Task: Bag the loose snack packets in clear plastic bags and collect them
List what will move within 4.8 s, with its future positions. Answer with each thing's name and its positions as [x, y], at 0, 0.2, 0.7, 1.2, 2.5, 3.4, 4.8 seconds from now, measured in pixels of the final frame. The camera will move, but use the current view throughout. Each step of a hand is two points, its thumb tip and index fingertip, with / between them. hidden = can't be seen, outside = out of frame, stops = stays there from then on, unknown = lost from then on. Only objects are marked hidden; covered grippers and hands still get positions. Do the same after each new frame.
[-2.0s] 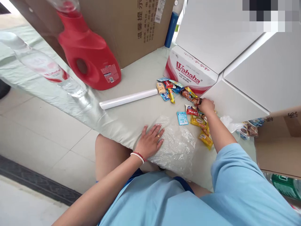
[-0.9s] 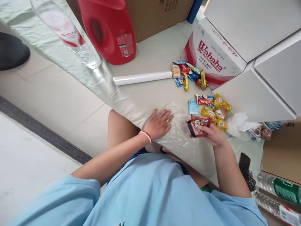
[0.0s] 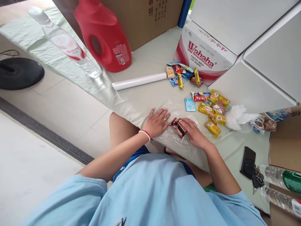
clear plastic bag: [180, 132] [180, 132] [180, 132] [180, 132] [181, 123] [182, 125] [177, 124]
left hand: [169, 123]/[172, 114] [169, 123]/[172, 114] [168, 123]/[172, 114] [167, 121]/[171, 113] [163, 119]/[159, 123] [171, 129]/[167, 130] [167, 118]/[163, 106]
right hand: [188, 132]/[179, 122] [181, 131]/[181, 118] [174, 129]/[174, 116] [174, 131]/[172, 118] [199, 130]/[196, 132] [197, 125]/[196, 128] [184, 117]/[182, 117]

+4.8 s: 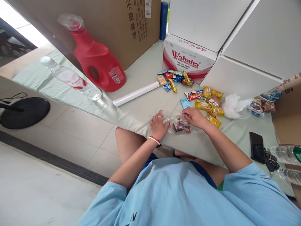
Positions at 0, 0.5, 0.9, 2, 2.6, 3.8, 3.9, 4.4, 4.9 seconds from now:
pair of brown snack packets: [182, 127] [179, 128] [180, 127] [186, 126] [182, 124] [222, 130] [261, 127] [273, 114] [271, 116]
clear plastic bag: [179, 125] [174, 128] [175, 128] [187, 125] [181, 122] [221, 130] [261, 127] [272, 114] [271, 116]
left hand: [168, 121]/[162, 111] [164, 121]/[165, 121] [160, 124]/[160, 118] [183, 131]/[185, 123] [181, 134]/[185, 130] [185, 142]/[193, 138] [173, 130]/[175, 125] [171, 129]/[173, 126] [171, 129]/[173, 126]
right hand: [183, 116]/[182, 117] [183, 128]/[177, 127] [179, 135]/[173, 134] [191, 127]/[192, 126] [185, 122]/[183, 122] [231, 132]/[228, 130] [265, 127]/[263, 129] [273, 105]/[269, 106] [246, 106]/[247, 106]

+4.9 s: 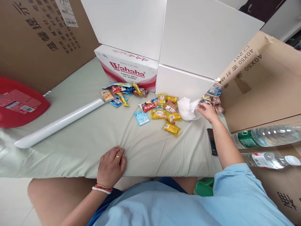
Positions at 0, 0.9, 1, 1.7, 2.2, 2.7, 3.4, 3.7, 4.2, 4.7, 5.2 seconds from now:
clear plastic bag: [194, 106] [149, 161] [145, 160] [156, 161] [148, 161] [145, 162] [144, 156] [133, 156] [136, 166] [150, 173] [152, 161]
left hand: [123, 155]/[125, 150] [148, 162]/[148, 165] [145, 162]/[143, 165] [152, 172]/[148, 165] [131, 164]/[134, 163] [143, 169]/[141, 167] [130, 156]/[128, 159] [120, 152]/[120, 155] [130, 153]/[130, 165] [134, 165]/[133, 163] [135, 153]/[136, 161]
right hand: [197, 107]/[199, 106] [152, 167]/[153, 166] [151, 162]/[154, 161] [158, 158]/[161, 162] [162, 160]/[164, 159] [155, 162]/[149, 155] [160, 165]/[158, 159] [154, 174]/[147, 177] [148, 160]/[145, 159] [162, 145]/[166, 148] [166, 147]/[168, 146]

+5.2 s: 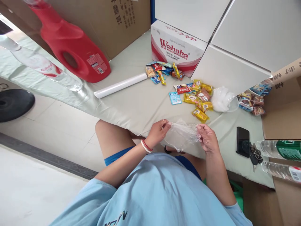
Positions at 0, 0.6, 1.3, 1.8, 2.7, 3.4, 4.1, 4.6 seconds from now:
clear plastic bag: [182, 134] [177, 127] [173, 125] [165, 116] [168, 117] [166, 128] stops
left hand: [170, 122]/[169, 129] [159, 132]/[157, 113] [157, 109]/[156, 116] [148, 110]/[151, 115] [159, 114]/[160, 114] [142, 131]/[143, 134] [141, 136]/[143, 137] [160, 115]/[161, 111]
right hand: [198, 126]/[197, 127] [199, 122]/[200, 124] [191, 123]/[193, 120] [177, 119]/[184, 111] [181, 125]/[183, 127] [189, 128]/[189, 126] [152, 130]/[149, 118] [151, 141]/[147, 133]

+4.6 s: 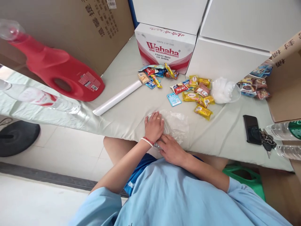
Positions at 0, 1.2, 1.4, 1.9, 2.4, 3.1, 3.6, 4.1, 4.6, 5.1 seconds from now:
clear plastic bag: [170, 130] [164, 125] [161, 127] stops
brown snack packet: [174, 75] [174, 75] [174, 75] [169, 71] [176, 90] [168, 117] [158, 121] stops
brown snack packet: [168, 75] [168, 75] [168, 75] [168, 75] [168, 75] [168, 75] [168, 75] [168, 84] [159, 118] [157, 117]
left hand: [162, 119]/[163, 115] [160, 125]/[156, 114] [155, 124]/[152, 112] [154, 124]/[151, 112] stops
right hand: [159, 148]/[153, 140] [163, 121]/[161, 112] [170, 132]/[166, 123] [165, 77]/[163, 74] [176, 93]/[177, 91] [166, 121]/[164, 113] [166, 96]/[166, 94] [170, 79]/[171, 84] [157, 118]/[158, 113] [161, 124]/[156, 115]

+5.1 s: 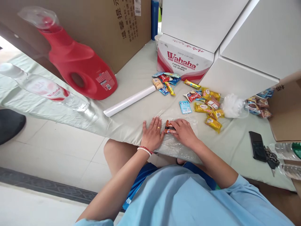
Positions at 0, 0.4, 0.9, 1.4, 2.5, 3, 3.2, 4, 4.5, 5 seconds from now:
clear plastic bag: [178, 137] [178, 137] [177, 134] [177, 127] [179, 126] [167, 127] [166, 128] [186, 131] [176, 125] [185, 128]
brown snack packet: [171, 131] [174, 132] [174, 132] [174, 132] [177, 130] [171, 130] [171, 130] [179, 128] [174, 125] [185, 128]
brown snack packet: [171, 125] [174, 126] [174, 126] [174, 126] [178, 125] [173, 125] [173, 125] [178, 126] [174, 123] [185, 126]
left hand: [165, 130]/[163, 119] [150, 139]/[158, 131] [153, 143]/[155, 144] [164, 137]/[161, 118] [174, 127]/[176, 125] [154, 121]/[150, 115] [157, 119]/[155, 120] [181, 135]/[182, 133] [180, 139]/[183, 132] [181, 132]/[185, 124]
right hand: [173, 132]/[170, 123] [184, 144]/[182, 129] [195, 151]/[191, 152] [190, 120]/[190, 122] [176, 115]/[174, 115] [177, 134]/[167, 130] [176, 135]/[167, 131] [191, 124]/[190, 122] [181, 124]/[180, 126] [190, 126]/[185, 127]

